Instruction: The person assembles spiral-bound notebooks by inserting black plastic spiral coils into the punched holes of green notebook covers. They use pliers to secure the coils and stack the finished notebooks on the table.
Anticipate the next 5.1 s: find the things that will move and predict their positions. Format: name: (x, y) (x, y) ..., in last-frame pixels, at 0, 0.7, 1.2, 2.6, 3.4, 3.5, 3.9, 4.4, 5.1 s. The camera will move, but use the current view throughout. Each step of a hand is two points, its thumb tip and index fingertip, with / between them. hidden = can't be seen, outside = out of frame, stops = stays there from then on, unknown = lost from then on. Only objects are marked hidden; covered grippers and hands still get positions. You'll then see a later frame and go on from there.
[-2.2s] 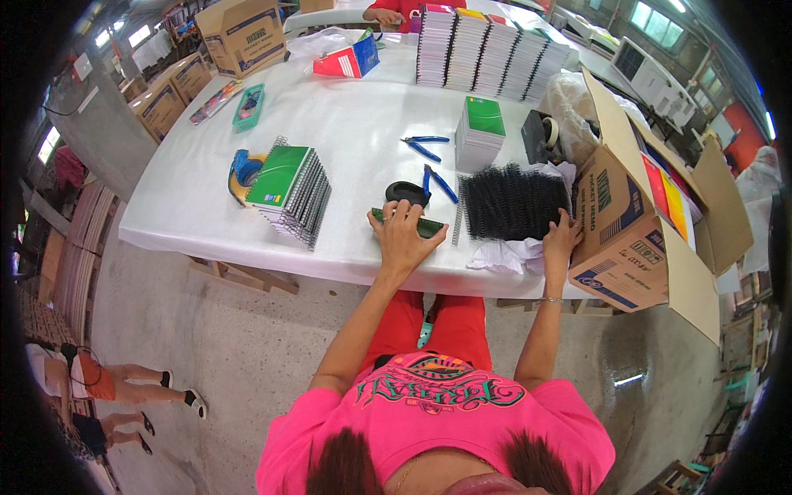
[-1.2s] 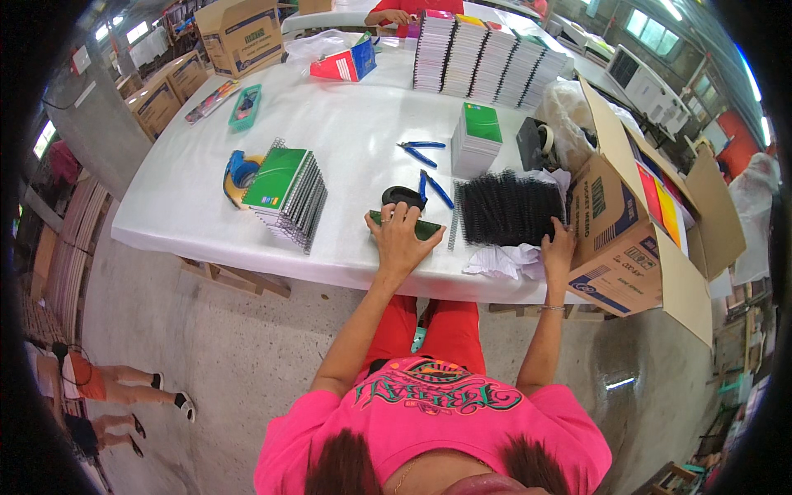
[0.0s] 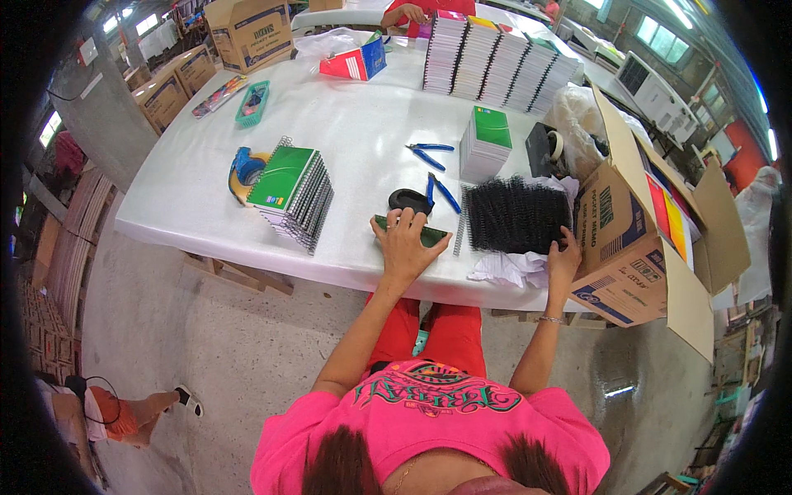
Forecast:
green notebook: (413, 231) (412, 234) (413, 235) (399, 244) stops
left hand: (447, 236)/(423, 224) (445, 238)/(423, 223) (445, 239)/(422, 226) (436, 256)/(420, 241) (436, 255)/(425, 243) stops
right hand: (554, 243)/(563, 227) (562, 242)/(564, 234) (570, 237)/(575, 231) (451, 253)/(450, 243) (447, 251)/(441, 243) (448, 250)/(441, 243) (448, 254)/(442, 248) (444, 258)/(446, 249) (441, 265)/(442, 247)

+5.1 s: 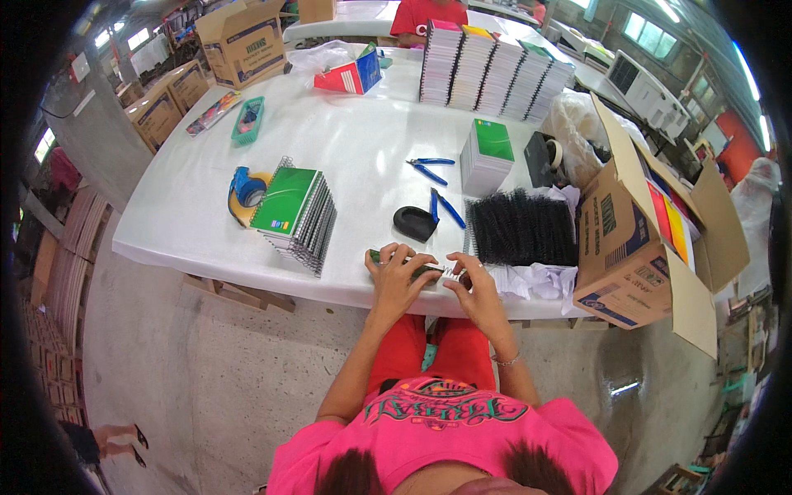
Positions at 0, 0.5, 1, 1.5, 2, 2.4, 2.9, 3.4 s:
black spiral coil: (455, 276) (455, 273) (446, 267) stops
right hand: (449, 282)/(449, 264) (450, 271)/(451, 265) (441, 268)/(443, 258) (442, 262)/(441, 258) (435, 274)/(430, 265) (426, 252)/(424, 225) (434, 235)/(432, 222) (440, 218)/(440, 203)

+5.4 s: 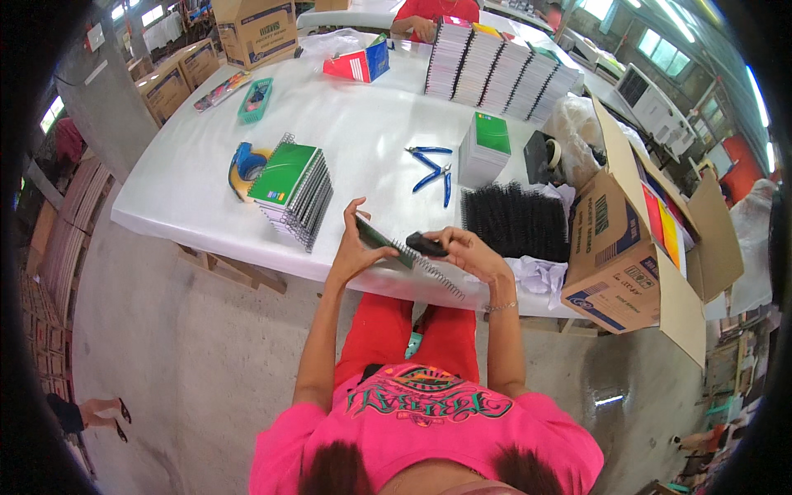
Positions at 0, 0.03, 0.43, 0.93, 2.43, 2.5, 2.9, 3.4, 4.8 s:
green notebook: (382, 243) (381, 241) (385, 241) (394, 243) (399, 244) (399, 243) (396, 241) (370, 239) (388, 196)
black spiral coil: (424, 265) (423, 263) (418, 258) (425, 253) (413, 241) (413, 241) (400, 232) (369, 229) (391, 181)
black rounded rubber pad: (426, 245) (422, 246) (419, 237) (427, 235) (412, 223) (412, 222) (408, 217) (404, 224) (404, 224)
blue-handled pliers: (439, 179) (439, 179) (439, 179) (439, 179) (439, 179) (439, 179) (439, 179) (435, 176) (389, 223)
left hand: (399, 256)/(361, 200) (399, 256)/(362, 200) (397, 254)/(367, 210) (390, 241)/(376, 217) (388, 237)/(384, 219) (387, 237)/(385, 218) (380, 236)/(374, 221) (350, 241)/(339, 228) (373, 195)/(369, 190)
right hand: (442, 245)/(443, 250) (440, 247)/(442, 249) (428, 251)/(434, 245) (445, 238)/(440, 239) (425, 227)/(423, 228) (426, 221)/(422, 222) (412, 222)/(414, 214) (443, 188)/(452, 164) (385, 239)/(400, 203)

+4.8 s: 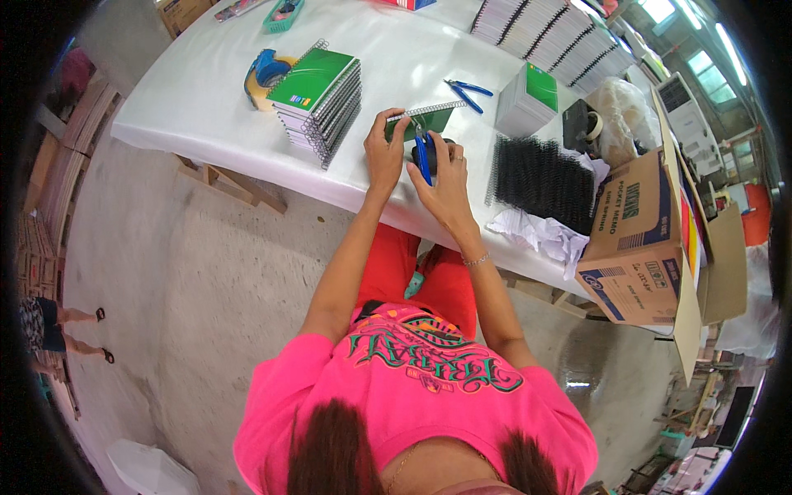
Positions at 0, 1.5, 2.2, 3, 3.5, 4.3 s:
green notebook: (421, 124) (405, 123) (298, 60) (319, 70) stops
black spiral coil: (427, 109) (408, 102) (315, 57) (327, 80) stops
blue-handled pliers: (423, 151) (458, 143) (453, 120) stops
left hand: (405, 119)/(401, 114) (388, 121)/(384, 108) (331, 19)/(353, 21) (317, 69)/(325, 72) (294, 70)/(308, 78) (324, 102)/(323, 70)
right hand: (411, 168)/(434, 134) (453, 138)/(453, 137) (456, 119)/(461, 113) (452, 123)/(452, 119) stops

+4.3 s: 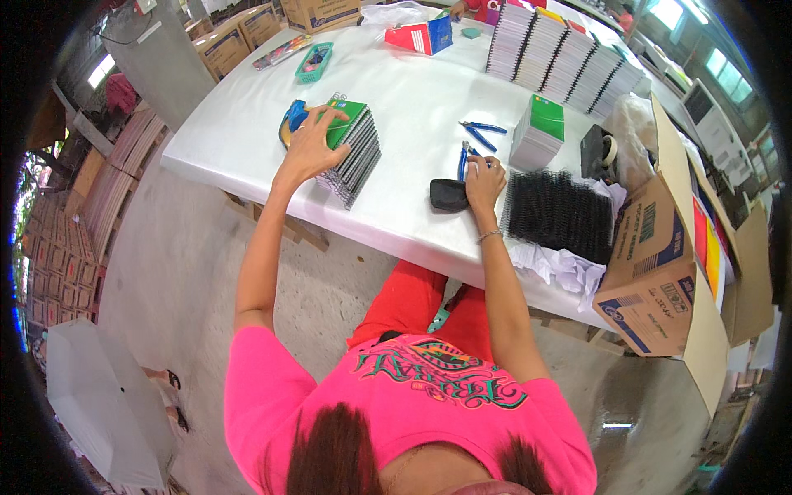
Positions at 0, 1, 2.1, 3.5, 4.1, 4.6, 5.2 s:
green notebook: (547, 118) (547, 118) (551, 123) (445, 217) (446, 219) (430, 207) (428, 208)
black spiral coil: (353, 127) (317, 120) stops
black rounded rubber pad: (448, 196) (448, 196) (458, 169) stops
left hand: (345, 149)/(343, 121) (366, 136)/(336, 83) (457, 190)/(460, 171) (376, 347)/(391, 343) (436, 230)/(454, 212) (419, 212)/(435, 199) (461, 223)/(435, 202)

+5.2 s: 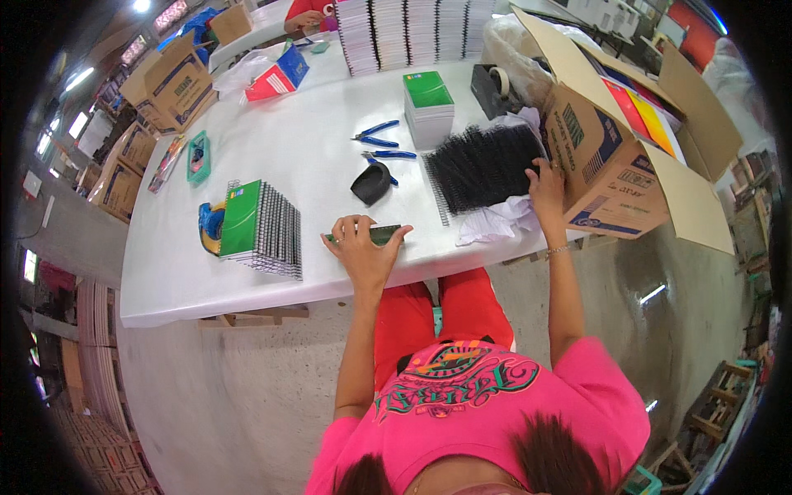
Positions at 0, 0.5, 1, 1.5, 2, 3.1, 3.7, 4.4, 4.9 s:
black spiral coil: hidden hidden (545, 166) (425, 212) (419, 225) (414, 225) (418, 226) (429, 228) (422, 242)
left hand: (405, 230)/(371, 226) (399, 225)/(371, 226) (405, 227)/(379, 225) (401, 230)/(388, 222) (406, 234)/(390, 225) (404, 235)/(392, 224) (396, 231)/(391, 213) (375, 237)/(351, 226) (381, 245)/(344, 226)
right hand: (528, 172)/(535, 164) (531, 178)/(537, 173) (538, 154)/(539, 149) (425, 219)/(424, 209) (418, 228)/(410, 223) (410, 224)/(412, 218) (403, 225)/(411, 220) (384, 199)/(381, 178) (374, 206)/(381, 183)

